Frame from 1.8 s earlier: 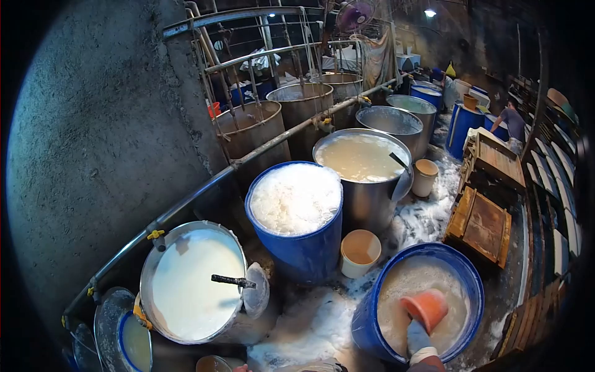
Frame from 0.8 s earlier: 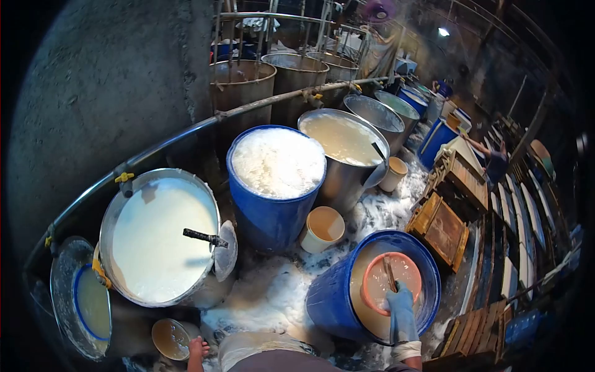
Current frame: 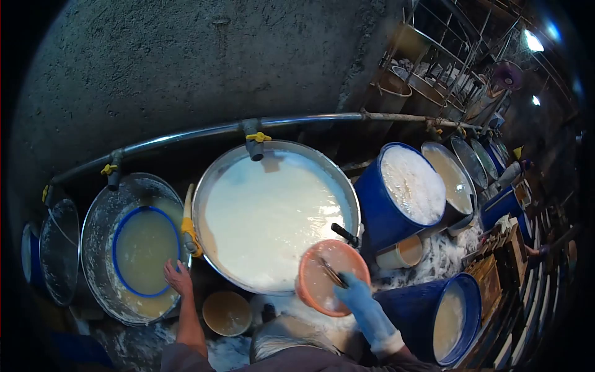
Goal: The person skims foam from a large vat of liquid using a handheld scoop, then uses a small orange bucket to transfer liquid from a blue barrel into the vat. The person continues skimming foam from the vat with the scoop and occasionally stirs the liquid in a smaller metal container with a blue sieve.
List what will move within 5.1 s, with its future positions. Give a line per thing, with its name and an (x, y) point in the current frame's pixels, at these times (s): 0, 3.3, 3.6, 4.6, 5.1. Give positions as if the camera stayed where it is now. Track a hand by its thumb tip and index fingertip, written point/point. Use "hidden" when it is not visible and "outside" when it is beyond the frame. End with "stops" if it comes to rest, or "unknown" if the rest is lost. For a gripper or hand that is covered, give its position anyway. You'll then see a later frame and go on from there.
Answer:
small orange bucket: (333, 277) hidden (465, 310) (289, 239) (270, 236)

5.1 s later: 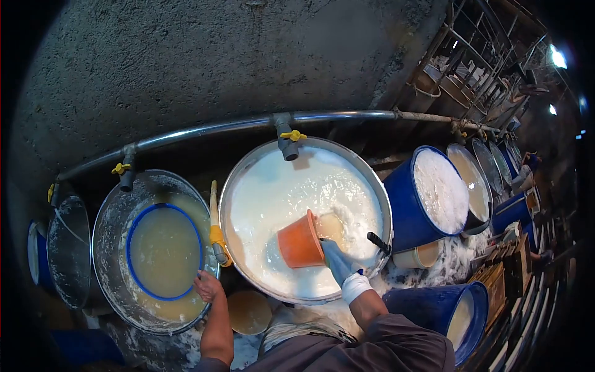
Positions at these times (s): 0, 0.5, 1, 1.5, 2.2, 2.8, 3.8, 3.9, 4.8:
small orange bucket: (303, 242) (286, 251) (448, 287) (452, 320) (457, 333) (463, 311) (317, 242) (316, 238) (273, 249)
left hand: (199, 268)/(198, 274) (201, 267)/(197, 274) (279, 278)/(271, 276) (372, 298)/(363, 300) (342, 306)/(336, 310) (267, 301)/(264, 303) (195, 273)/(198, 282) stops
right hand: (311, 242)/(309, 242) (291, 257)/(285, 257) (461, 286)/(458, 280) (448, 338)/(446, 338) (455, 334)/(458, 334) (461, 318)/(469, 309) (324, 243)/(327, 235) (321, 237)/(323, 229) (282, 259)/(277, 249)

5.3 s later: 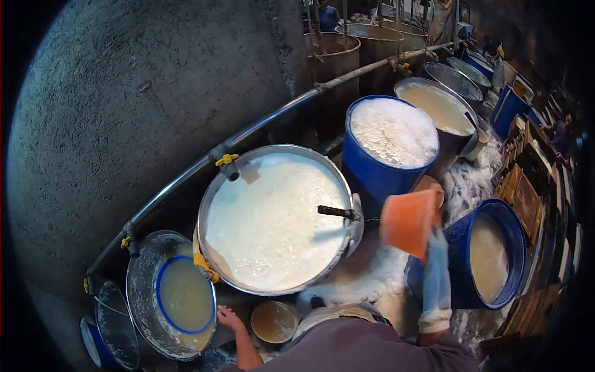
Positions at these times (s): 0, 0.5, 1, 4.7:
small orange bucket: (410, 222) (497, 263) (480, 270) (278, 240)
left hand: (219, 302)/(224, 304) (301, 305)/(304, 308) (308, 309)/(309, 312) (229, 254)/(226, 256)
right hand: (430, 226)/(431, 221) (496, 261)/(500, 261) (479, 269)/(484, 266) (281, 241)/(282, 237)

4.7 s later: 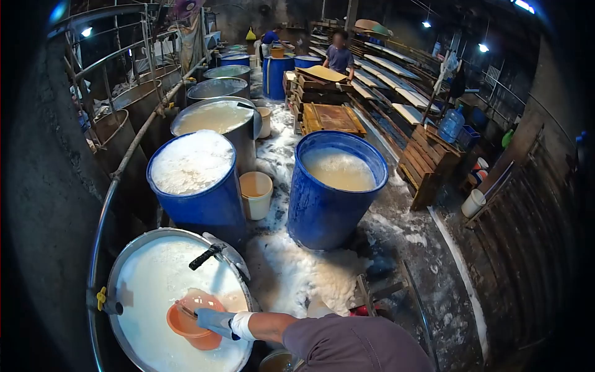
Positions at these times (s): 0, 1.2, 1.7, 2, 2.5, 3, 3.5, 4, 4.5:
small orange bucket: (196, 320) hidden hidden hidden (339, 169) stops
metal scoop with black handle: (224, 253) (224, 253) (224, 253) (224, 253) (224, 253) (224, 253) (215, 249) (196, 228) (156, 243)

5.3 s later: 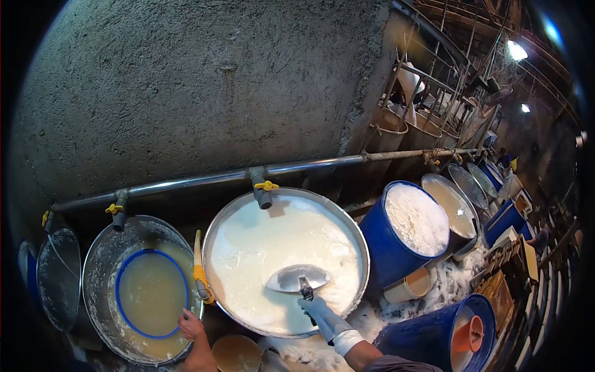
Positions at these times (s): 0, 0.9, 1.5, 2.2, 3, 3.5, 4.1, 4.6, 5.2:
metal scoop with black handle: (298, 279) (263, 314) (336, 205) (297, 269) (257, 305) (333, 204) (301, 266) (266, 299) (291, 262)
right hand: (298, 300)/(303, 303) (284, 326)/(286, 329) (347, 227)/(347, 228) (308, 283)/(310, 286) (298, 310)/(291, 320) (348, 225)/(346, 226) (313, 279)/(315, 282) (287, 313)/(287, 316) (333, 275)/(326, 282)

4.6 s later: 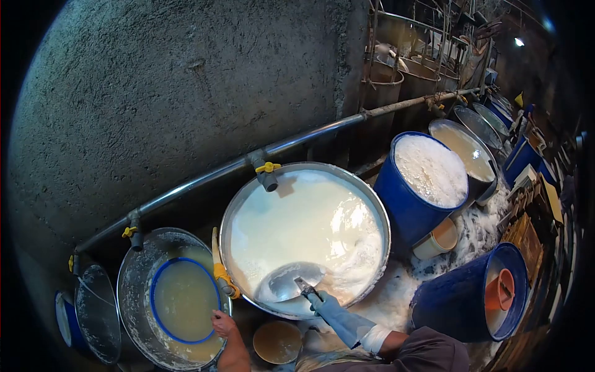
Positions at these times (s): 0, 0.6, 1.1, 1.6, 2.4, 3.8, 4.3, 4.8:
metal scoop with black handle: (289, 283) (303, 242) (342, 210) (308, 260) (286, 290) (301, 272) (287, 297) (331, 185)
right hand: (310, 294)/(312, 297) (345, 249)/(340, 257) (349, 220)/(351, 223) (320, 275)/(323, 277) (327, 284)/(323, 294) (312, 293)/(319, 291) (313, 309)/(317, 312) (349, 219)/(352, 213)

